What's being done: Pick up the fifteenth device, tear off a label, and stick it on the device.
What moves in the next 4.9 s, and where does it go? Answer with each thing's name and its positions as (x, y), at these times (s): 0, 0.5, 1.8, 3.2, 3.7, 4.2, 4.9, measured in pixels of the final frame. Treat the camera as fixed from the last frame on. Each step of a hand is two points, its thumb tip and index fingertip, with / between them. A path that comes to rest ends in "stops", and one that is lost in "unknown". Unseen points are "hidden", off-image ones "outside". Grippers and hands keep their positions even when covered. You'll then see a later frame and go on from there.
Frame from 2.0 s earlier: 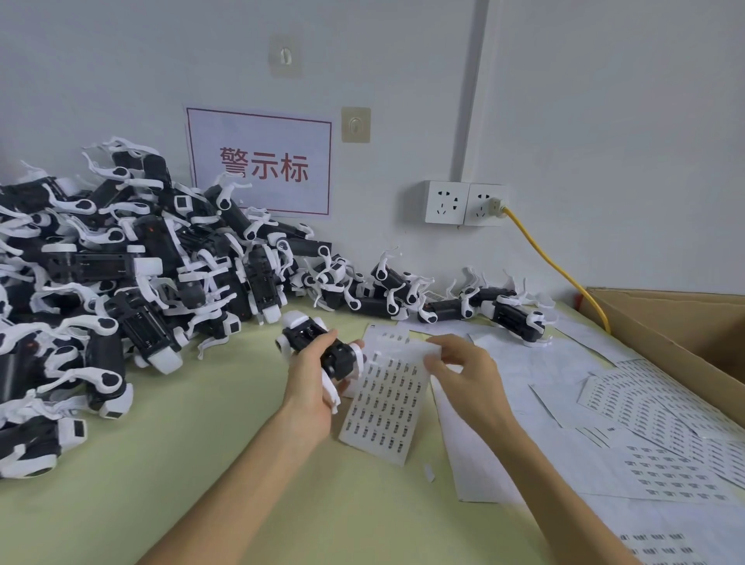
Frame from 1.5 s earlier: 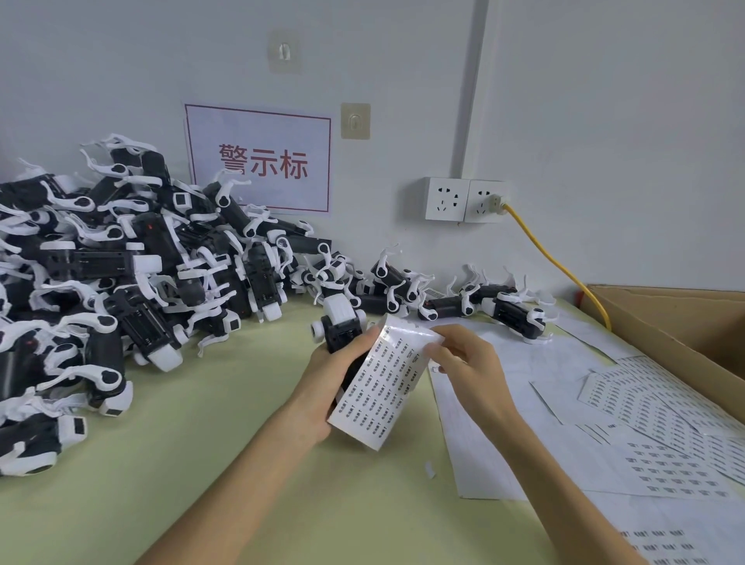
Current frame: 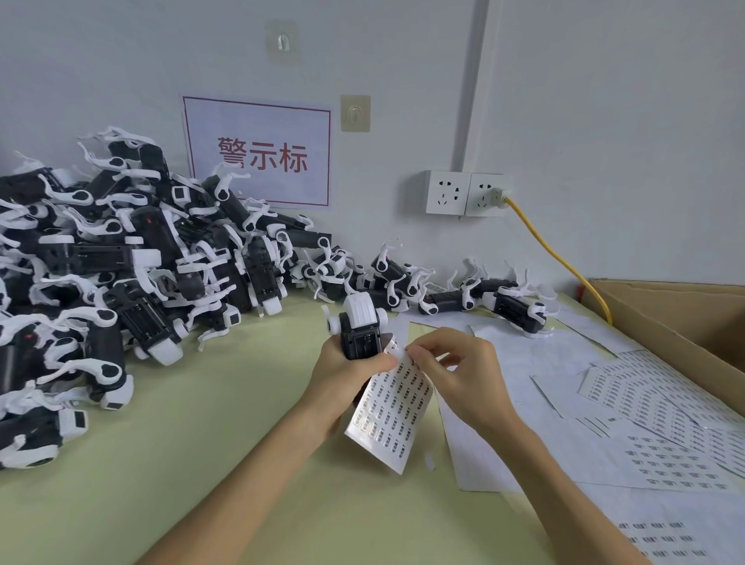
black and white robot dog device: (361, 338) (316, 330) (354, 344) (358, 327) (444, 281) (423, 353) (278, 283)
white label sheet: (391, 410) (361, 375) (389, 408) (382, 416) (394, 402) (387, 420) (317, 394)
left hand: (401, 359)/(395, 340) (353, 331)/(343, 336) (387, 338)/(398, 329) (333, 299)/(385, 313) (382, 351)/(413, 299) (397, 330)/(406, 331) (283, 288)/(265, 278)
right hand: (415, 351)/(408, 356) (430, 340)/(422, 330) (425, 359)/(414, 305) (375, 386)/(420, 292) (476, 297)/(467, 297) (445, 312)/(445, 304) (486, 313)/(478, 300)

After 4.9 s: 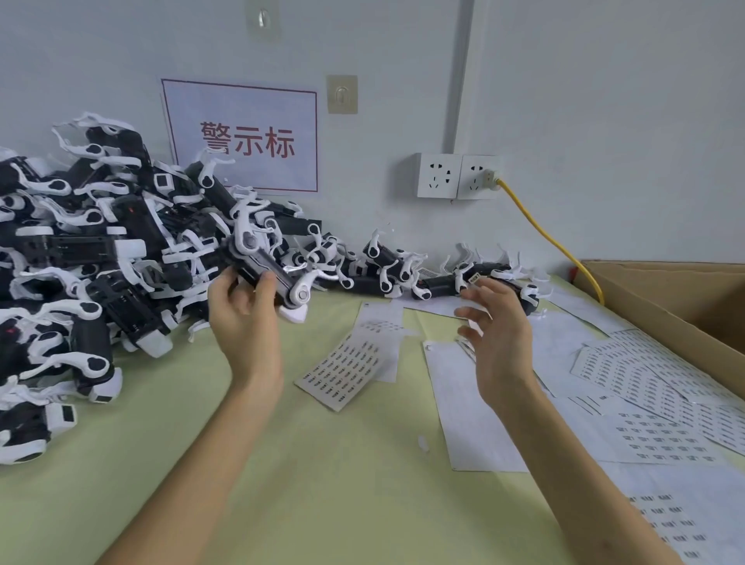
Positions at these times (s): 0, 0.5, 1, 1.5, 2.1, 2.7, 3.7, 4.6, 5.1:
black and white robot dog device: (265, 270) (387, 325) (392, 339) (390, 341) (388, 340) (387, 339) (386, 340) (386, 343) (383, 336)
left hand: (271, 275)/(253, 265) (384, 323)/(379, 316) (402, 338)/(378, 325) (408, 347)/(370, 329) (407, 350)/(369, 331) (405, 347)/(367, 330) (409, 346)/(368, 329) (405, 352)/(368, 333) (384, 334)/(376, 316)
right hand: (477, 295)/(470, 283) (425, 316)/(427, 326) (410, 321)/(410, 329) (408, 323)/(408, 332) (408, 322)/(410, 331) (406, 323)/(407, 333) (405, 321)/(407, 333) (405, 328)/(410, 341) (427, 303)/(419, 349)

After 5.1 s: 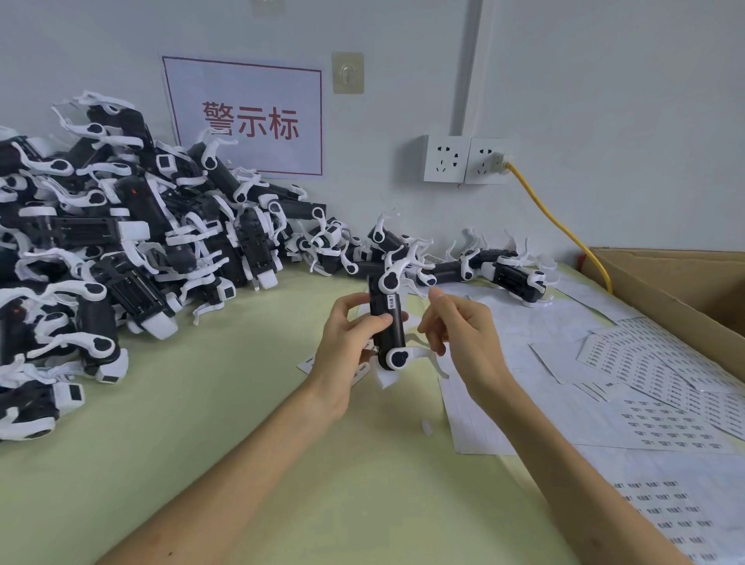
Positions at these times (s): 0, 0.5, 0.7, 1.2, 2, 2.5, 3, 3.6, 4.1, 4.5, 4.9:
black and white robot dog device: (388, 320) (378, 327) (376, 330) (375, 330) (377, 341) (380, 346) (380, 344) (385, 343) (389, 343) (391, 346) (403, 352)
left hand: (389, 317)/(381, 300) (366, 303)/(395, 307) (364, 298)/(395, 309) (370, 308)/(402, 331) (370, 315)/(400, 323) (377, 322)/(403, 334) (377, 324)/(401, 329) (380, 330)/(406, 319) (379, 328)/(409, 324) (384, 329)/(409, 331) (415, 337)/(421, 319)
right hand: (433, 287)/(424, 333) (450, 284)/(438, 324) (451, 284)/(439, 322) (454, 283)/(441, 323) (454, 281)/(442, 322) (451, 282)/(440, 322) (452, 283)/(439, 322) (451, 284)/(440, 322) (450, 284)/(440, 323) (453, 285)/(441, 321) (423, 300)/(413, 288)

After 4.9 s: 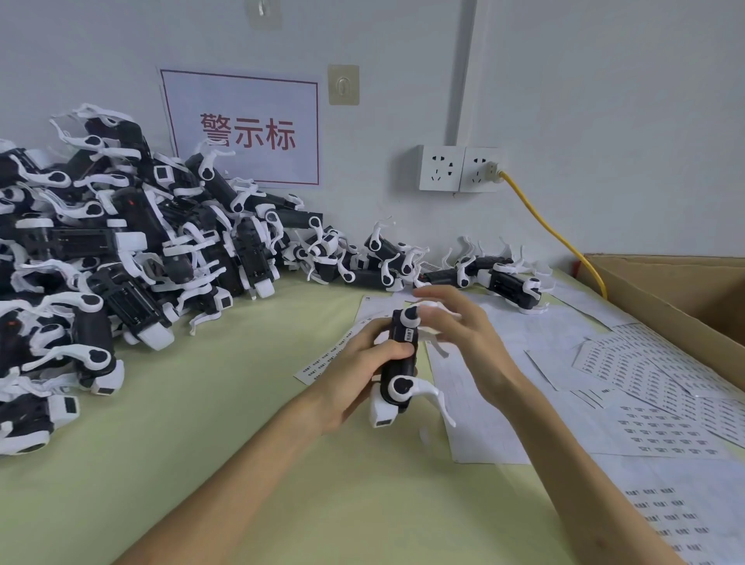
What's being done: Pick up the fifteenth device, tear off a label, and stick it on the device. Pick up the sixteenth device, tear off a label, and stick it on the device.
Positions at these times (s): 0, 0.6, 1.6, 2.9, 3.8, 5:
left hand: (411, 346)/(417, 327) (415, 344)/(423, 330) (407, 342)/(421, 348) (361, 328)/(379, 338) (211, 264)/(166, 254) (359, 352)/(337, 371)
right hand: (419, 309)/(409, 296) (410, 324)/(415, 308) (427, 349)/(404, 312) (484, 316)/(470, 317) (442, 344)/(430, 352) (437, 353)/(426, 363)

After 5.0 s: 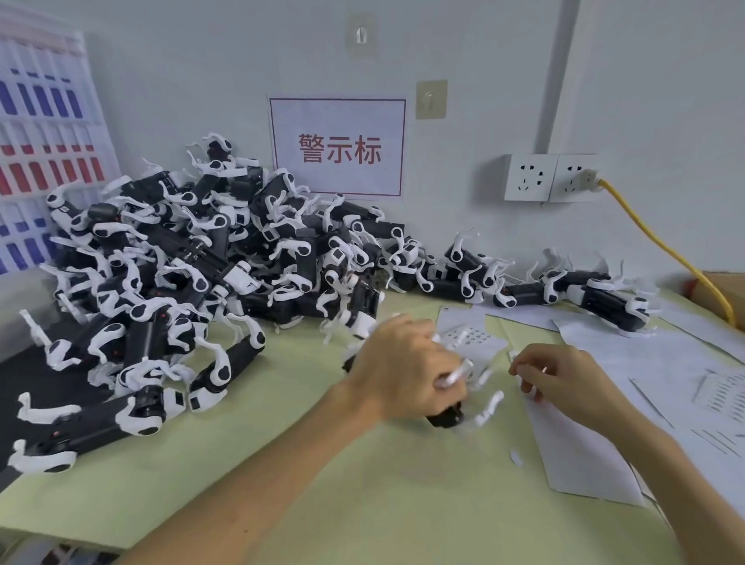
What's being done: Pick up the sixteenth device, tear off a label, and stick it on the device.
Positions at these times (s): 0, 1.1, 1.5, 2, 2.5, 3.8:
white label sheet: (466, 350) (466, 350) (466, 350) (462, 371) (454, 348) (444, 384)
black and white robot dog device: (440, 398) (539, 313) (552, 328) (516, 334) (497, 355) (422, 318)
black and white robot dog device: (359, 363) (332, 344) stops
left hand: (450, 364)/(427, 380) (469, 347)/(482, 409) (474, 360)/(485, 387) (448, 338)/(463, 356) (491, 368)/(499, 374) (445, 310)/(455, 339)
right hand: (527, 372)/(516, 380) (550, 300)/(512, 311) (561, 315)/(541, 323) (521, 325)/(508, 344) (489, 360)/(483, 354) (466, 384)/(459, 349)

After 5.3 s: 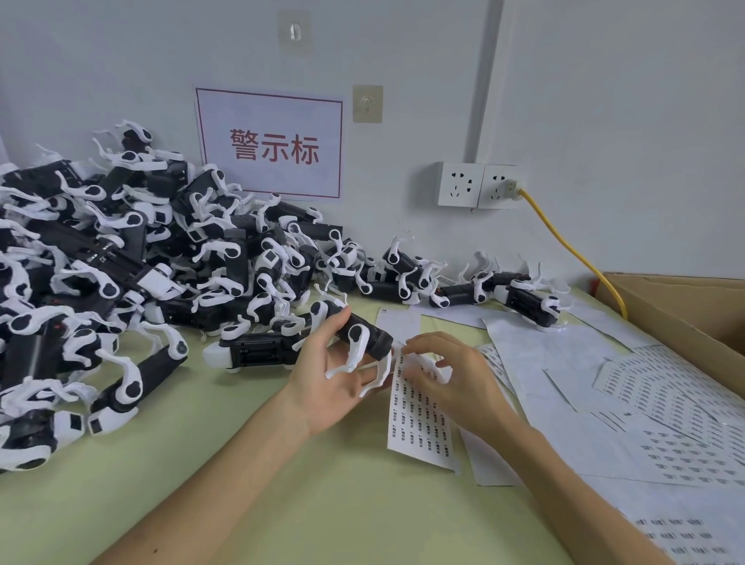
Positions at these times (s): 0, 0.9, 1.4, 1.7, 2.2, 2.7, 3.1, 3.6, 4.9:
white label sheet: (420, 414) (411, 416) (405, 415) (405, 419) (409, 424) (403, 426) stops
black and white robot dog device: (353, 334) (358, 331) (366, 333) (369, 335) (368, 335) (360, 330) (354, 324) (353, 322) (377, 335)
left hand: (362, 312)/(375, 342) (358, 308)/(396, 340) (375, 321)/(396, 335) (380, 323)/(392, 337) (380, 323)/(391, 340) (368, 317)/(378, 340) (352, 306)/(383, 355) (360, 303)/(391, 334) (394, 332)/(403, 343)
right hand: (407, 367)/(402, 354) (408, 364)/(410, 360) (409, 356)/(407, 362) (413, 359)/(408, 366) (413, 357)/(411, 368) (440, 335)/(431, 343) (423, 344)/(418, 350) (429, 340)/(414, 348) (420, 338)/(421, 306)

